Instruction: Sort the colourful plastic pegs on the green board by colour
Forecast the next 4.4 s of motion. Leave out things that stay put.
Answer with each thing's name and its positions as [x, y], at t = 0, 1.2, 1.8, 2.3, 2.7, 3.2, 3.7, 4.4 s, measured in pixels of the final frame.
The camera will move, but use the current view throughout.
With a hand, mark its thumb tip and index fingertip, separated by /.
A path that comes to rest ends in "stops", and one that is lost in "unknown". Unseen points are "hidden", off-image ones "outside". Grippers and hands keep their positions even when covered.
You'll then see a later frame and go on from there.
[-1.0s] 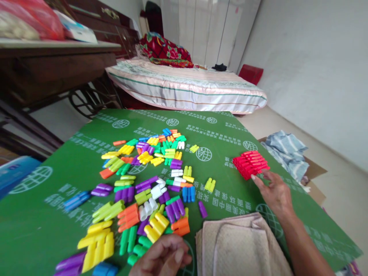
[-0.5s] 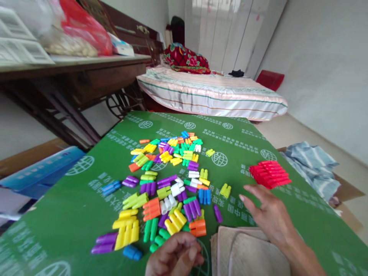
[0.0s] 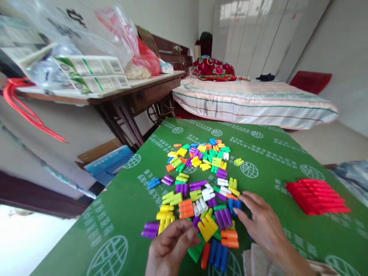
single purple peg: [202, 183] [202, 183] [200, 175] [198, 169] [200, 177] stops

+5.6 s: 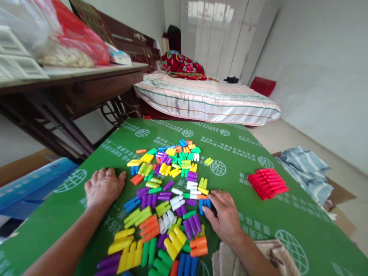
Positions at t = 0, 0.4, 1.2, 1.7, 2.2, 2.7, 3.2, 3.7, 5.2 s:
left hand: [124, 172]/[114, 172] [123, 172]/[113, 172] [123, 174]/[114, 174] [123, 175]/[113, 174] [124, 176]/[115, 177] [126, 174]/[118, 173] [132, 163]/[124, 161] [132, 162]/[125, 159] [131, 156]/[126, 160]
right hand: [206, 206]/[206, 197] [205, 207]/[205, 197] [206, 209]/[206, 199] [205, 210]/[206, 199] [200, 213]/[202, 201] [194, 212]/[197, 200] [190, 201]/[192, 191] [174, 190]/[174, 179] [247, 149]/[248, 145]

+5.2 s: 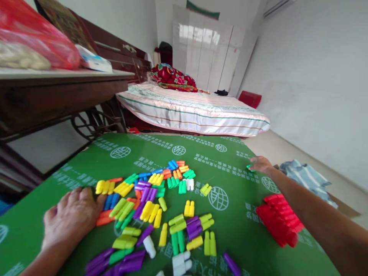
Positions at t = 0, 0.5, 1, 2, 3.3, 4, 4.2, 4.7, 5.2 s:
right hand: [250, 168]/[250, 163] [249, 168]/[250, 163] [250, 162]/[252, 162] [250, 165]/[250, 162] [249, 169]/[251, 165] [246, 165]/[249, 165] [246, 165]/[250, 166] [226, 167]/[226, 162] [166, 221]/[171, 222]

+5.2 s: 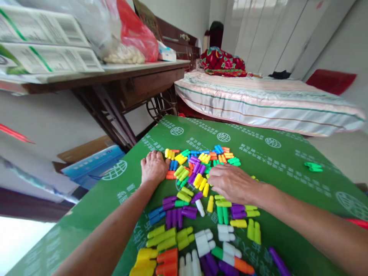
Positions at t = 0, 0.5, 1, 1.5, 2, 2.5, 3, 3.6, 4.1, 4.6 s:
green double peg block: [223, 215] [223, 215] [223, 215] [223, 215] [219, 211] [293, 174] [318, 172] [318, 170] [320, 169] [323, 171]
right hand: [214, 187]/[217, 190] [225, 217]/[222, 216] [227, 220]/[223, 217] [241, 214]/[243, 216] [224, 218]/[223, 210] [297, 181]/[295, 177] [327, 178]/[320, 171] [327, 176]/[323, 171] [327, 175]/[323, 170] [303, 190]/[297, 184]

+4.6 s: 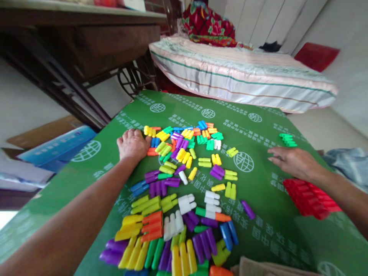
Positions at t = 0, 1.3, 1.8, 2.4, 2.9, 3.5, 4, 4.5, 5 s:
green multi-peg block: hidden [205, 272] [238, 219] [275, 158] [289, 152] [298, 149] [296, 145] [294, 143] [297, 147]
right hand: [272, 158]/[267, 153] outside/[205, 258] [206, 269]/[198, 243] [268, 166]/[267, 163] unknown

